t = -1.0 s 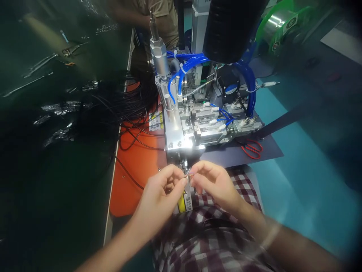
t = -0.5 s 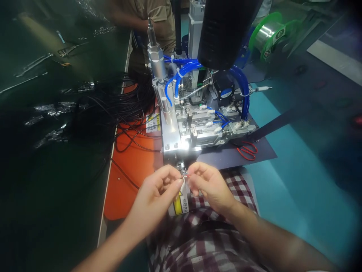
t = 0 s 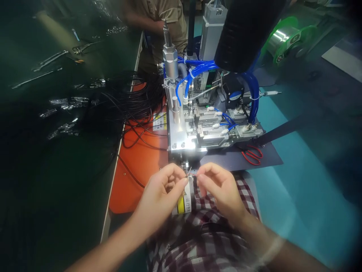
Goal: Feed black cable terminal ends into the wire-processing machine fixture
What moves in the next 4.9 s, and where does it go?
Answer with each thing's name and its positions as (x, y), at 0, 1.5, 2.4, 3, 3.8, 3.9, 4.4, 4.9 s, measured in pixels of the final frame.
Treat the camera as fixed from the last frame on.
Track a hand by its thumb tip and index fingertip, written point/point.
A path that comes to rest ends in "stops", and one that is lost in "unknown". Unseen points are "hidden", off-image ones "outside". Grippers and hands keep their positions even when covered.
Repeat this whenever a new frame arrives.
left hand: (189, 179)/(185, 186) (186, 174)/(185, 177) (188, 174)/(185, 179) (188, 178)/(184, 181) stops
right hand: (197, 175)/(200, 179) (187, 177)/(191, 185) (191, 176)/(192, 177) (188, 177)/(190, 180) (188, 176)/(190, 179) (188, 174)/(190, 178) stops

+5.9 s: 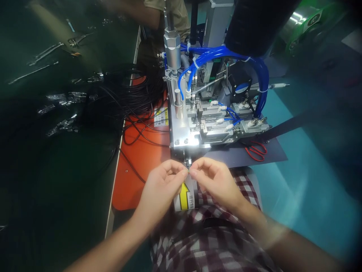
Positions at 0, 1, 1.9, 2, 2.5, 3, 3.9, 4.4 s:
left hand: (188, 169)/(186, 177) (187, 170)/(186, 176) (188, 172)/(187, 173) (184, 171)/(187, 171) (178, 167)/(189, 162) stops
right hand: (188, 171)/(193, 176) (189, 171)/(193, 176) (194, 168)/(197, 174) (196, 164)/(200, 170) (193, 158)/(198, 165) (194, 157)/(197, 164) (194, 160)/(196, 165) (194, 160)/(196, 165)

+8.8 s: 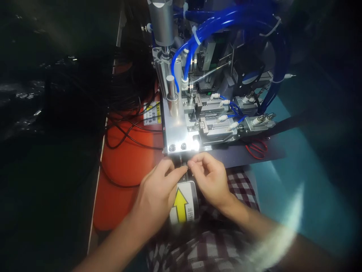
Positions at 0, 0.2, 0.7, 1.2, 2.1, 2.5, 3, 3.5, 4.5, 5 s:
black cable with stripped end: (119, 185) (119, 185) (119, 185) (121, 182) (119, 181) (119, 182) (116, 185) (151, 180) (151, 141) hidden
left hand: (172, 176)/(186, 168) (173, 176)/(186, 167) (172, 177)/(183, 168) (170, 175)/(180, 169) (169, 174)/(181, 169) (170, 173)/(182, 168) (172, 174)/(184, 169) (131, 183)/(142, 179) (151, 138)/(151, 128) (26, 240)/(37, 239)
right hand: (191, 163)/(192, 169) (191, 163)/(191, 167) (190, 160)/(196, 172) (191, 164)/(194, 169) (192, 161)/(197, 169) (196, 159)/(197, 173) (193, 161)/(196, 170) (193, 166)/(197, 173) (216, 212)/(218, 216) unknown

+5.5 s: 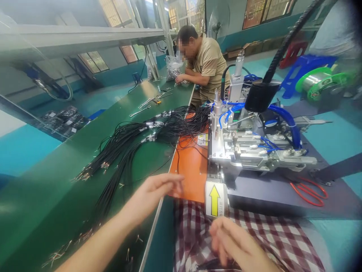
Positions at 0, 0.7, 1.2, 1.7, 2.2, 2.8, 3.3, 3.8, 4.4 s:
black cable with stripped end: (178, 160) (175, 174) (181, 173) (173, 168) (178, 173) (184, 169) stops
left hand: (174, 186)/(183, 183) (210, 212)/(218, 211) (176, 202)/(180, 193) unknown
right hand: (215, 227)/(212, 241) (220, 202)/(219, 206) (233, 197)/(236, 210) (218, 194)/(228, 211) (234, 183)/(233, 189) (229, 179)/(229, 184) (230, 177)/(229, 184) (226, 177)/(229, 186) (222, 173)/(224, 181)

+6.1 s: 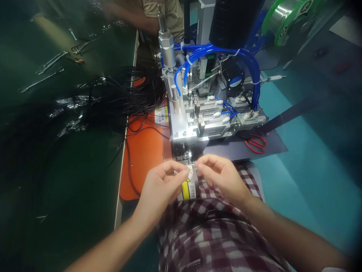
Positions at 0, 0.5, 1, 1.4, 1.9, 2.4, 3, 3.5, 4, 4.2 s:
black cable with stripped end: (131, 179) (129, 180) (128, 180) (128, 179) (131, 176) (131, 174) (130, 170) stops
left hand: (188, 170)/(186, 177) (189, 171)/(186, 176) (190, 172)/(187, 177) (192, 175)/(188, 178) (190, 171)/(188, 175) (188, 163)/(186, 170) (188, 157)/(185, 163) (185, 158)/(183, 162) (186, 159)/(185, 165) (185, 158)/(185, 165)
right hand: (195, 166)/(198, 171) (193, 172)/(195, 174) (191, 180)/(195, 176) (194, 173)/(196, 178) (194, 163)/(195, 168) (189, 166)/(192, 169) (187, 160)/(191, 162) stops

